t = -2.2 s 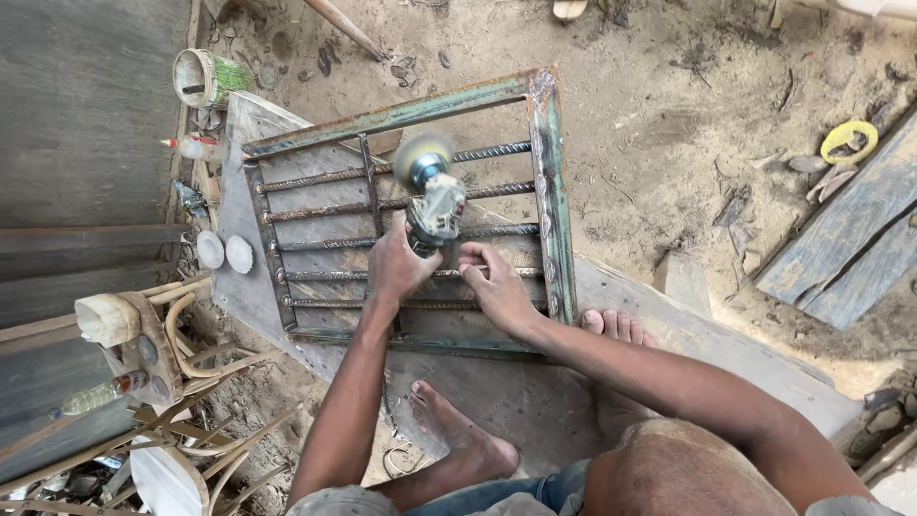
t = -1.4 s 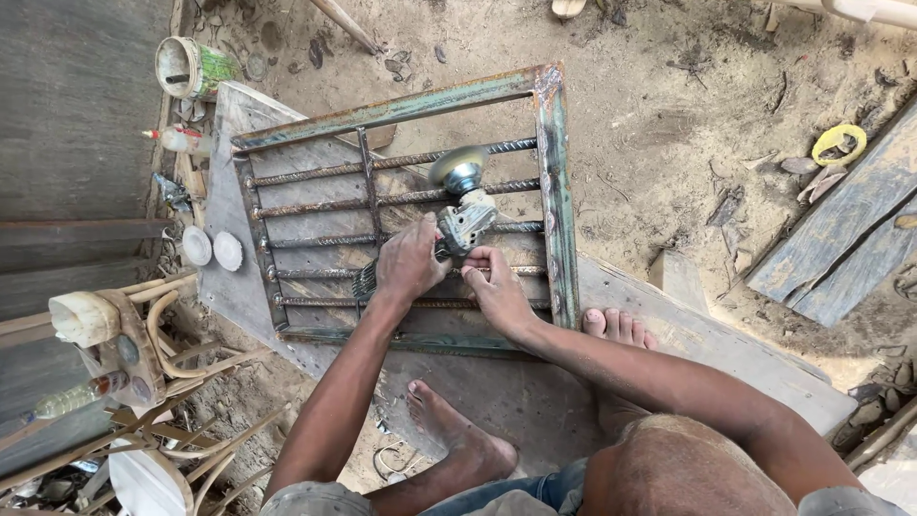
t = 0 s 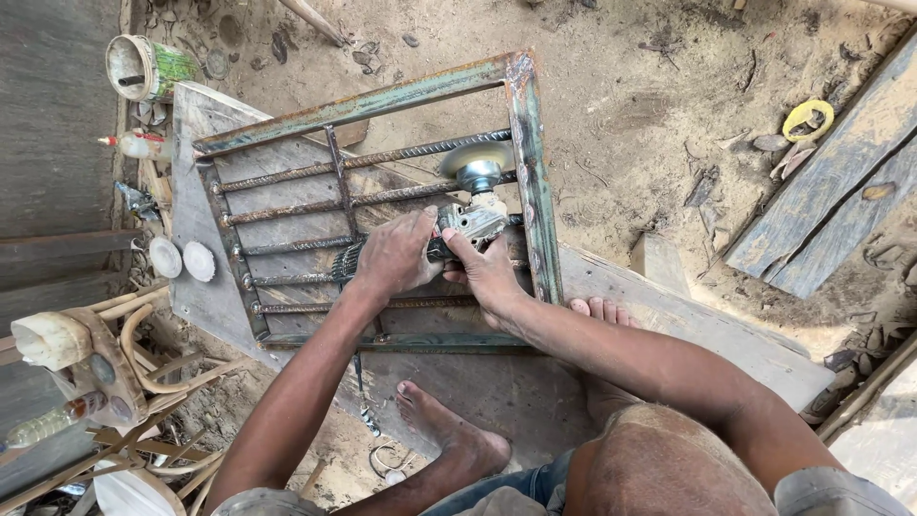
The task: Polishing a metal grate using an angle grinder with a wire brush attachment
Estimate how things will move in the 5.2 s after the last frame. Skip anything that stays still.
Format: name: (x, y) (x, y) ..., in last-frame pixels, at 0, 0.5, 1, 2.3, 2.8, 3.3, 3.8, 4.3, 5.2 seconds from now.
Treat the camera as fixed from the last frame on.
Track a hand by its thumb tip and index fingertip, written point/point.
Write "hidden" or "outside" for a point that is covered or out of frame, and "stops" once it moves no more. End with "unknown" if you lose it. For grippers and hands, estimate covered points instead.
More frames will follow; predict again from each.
angle grinder with wire cup brush: (456, 232) (446, 234) (437, 253) (471, 261) (473, 271) (469, 283) (478, 290) (476, 281) (492, 246)
left hand: (433, 258)/(429, 227) (429, 270)/(411, 224) (441, 289)/(412, 258) (460, 298)/(436, 263) (465, 305)/(444, 275) (467, 318)/(444, 292) (484, 326)/(462, 298) (479, 315)/(453, 285) (493, 281)/(470, 251)
right hand: (444, 230)/(468, 239) (422, 233)/(453, 239) (403, 268)/(447, 254) (449, 280)/(470, 274) (441, 290)/(464, 278) (442, 302)/(467, 283) (457, 299)/(475, 288) (464, 300)/(477, 284) (471, 249)/(490, 235)

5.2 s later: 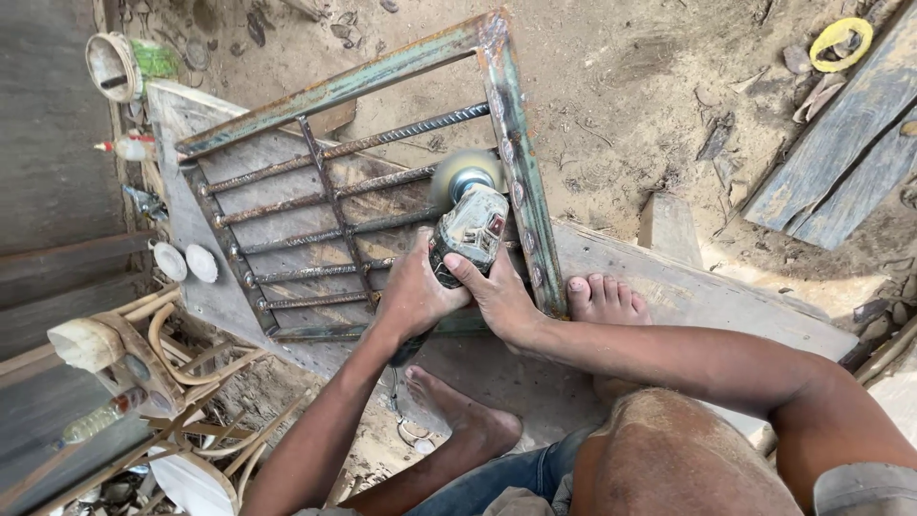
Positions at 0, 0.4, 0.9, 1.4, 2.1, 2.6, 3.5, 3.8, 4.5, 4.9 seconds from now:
angle grinder with wire cup brush: (466, 241) (472, 232) (476, 233) (441, 277) (447, 289) (464, 298) (457, 299) (432, 297) (412, 279) (410, 276)
left hand: (470, 278)/(446, 246) (476, 269)/(453, 240) (484, 269)/(461, 238) (452, 311)/(429, 290) (459, 323)/(435, 301) (468, 340)/(436, 305) (465, 334)/(425, 302) (448, 334)/(415, 312) (422, 295)/(412, 291) (430, 296)/(420, 301)
right hand: (440, 250)/(464, 228) (449, 256)/(476, 227) (457, 258)/(486, 231) (423, 300)/(450, 279) (430, 318)/(454, 283) (464, 331)/(473, 308) (436, 330)/(461, 303) (419, 324)/(445, 307) (397, 293)/(403, 303) (397, 274)/(403, 305)

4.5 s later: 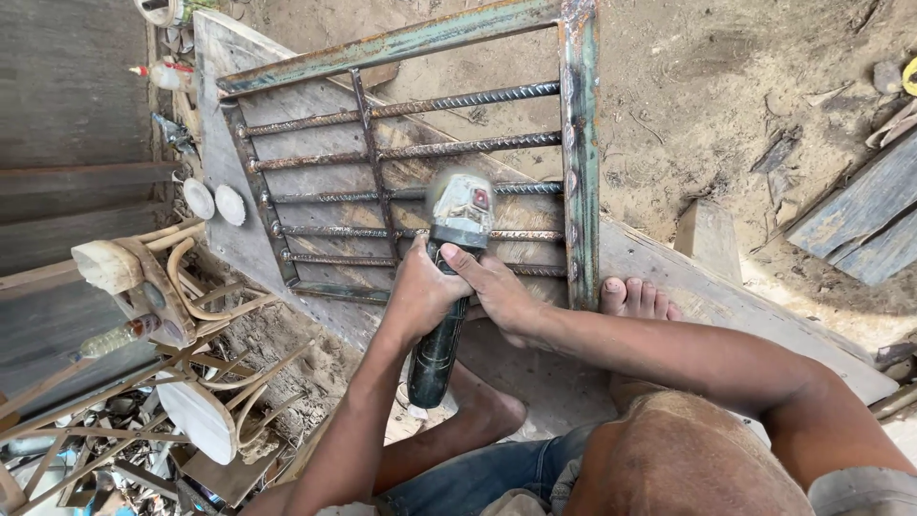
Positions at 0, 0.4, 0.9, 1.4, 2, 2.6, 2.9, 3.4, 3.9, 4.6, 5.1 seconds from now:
angle grinder with wire cup brush: (457, 239) (457, 236) (456, 224) (469, 220) (457, 232) (437, 256) (447, 264) (468, 270) (475, 272) (433, 258) (432, 244)
left hand: (470, 256)/(455, 252) (476, 258)/(463, 262) (482, 264)/(458, 254) (489, 235)/(461, 233) (466, 255)/(444, 241) (467, 272)/(426, 262) (480, 295)/(449, 274) (479, 299)/(447, 278) (487, 306)/(449, 279) (458, 287)/(421, 263) (463, 273)/(414, 249)
right hand: (442, 251)/(441, 264) (446, 231)/(443, 265) (451, 215)/(441, 257) (465, 213)/(453, 252) (445, 237)/(440, 251) (421, 265)/(441, 268) (439, 286)/(445, 267) (449, 297)/(458, 279) (447, 308)/(459, 286) (411, 285)/(438, 266) (407, 268)/(444, 261)

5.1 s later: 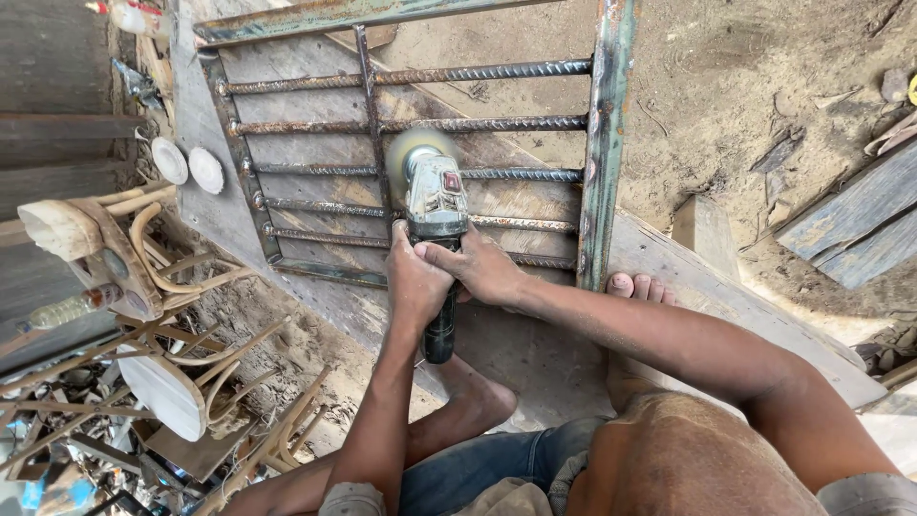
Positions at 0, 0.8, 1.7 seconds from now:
angle grinder with wire cup brush: (436, 222) (424, 216) (393, 261)
left hand: (466, 254)/(414, 227) (460, 239)/(410, 216) (426, 292)/(398, 281)
right hand: (412, 247)/(447, 241) (410, 247)/(449, 220) (376, 288)/(400, 290)

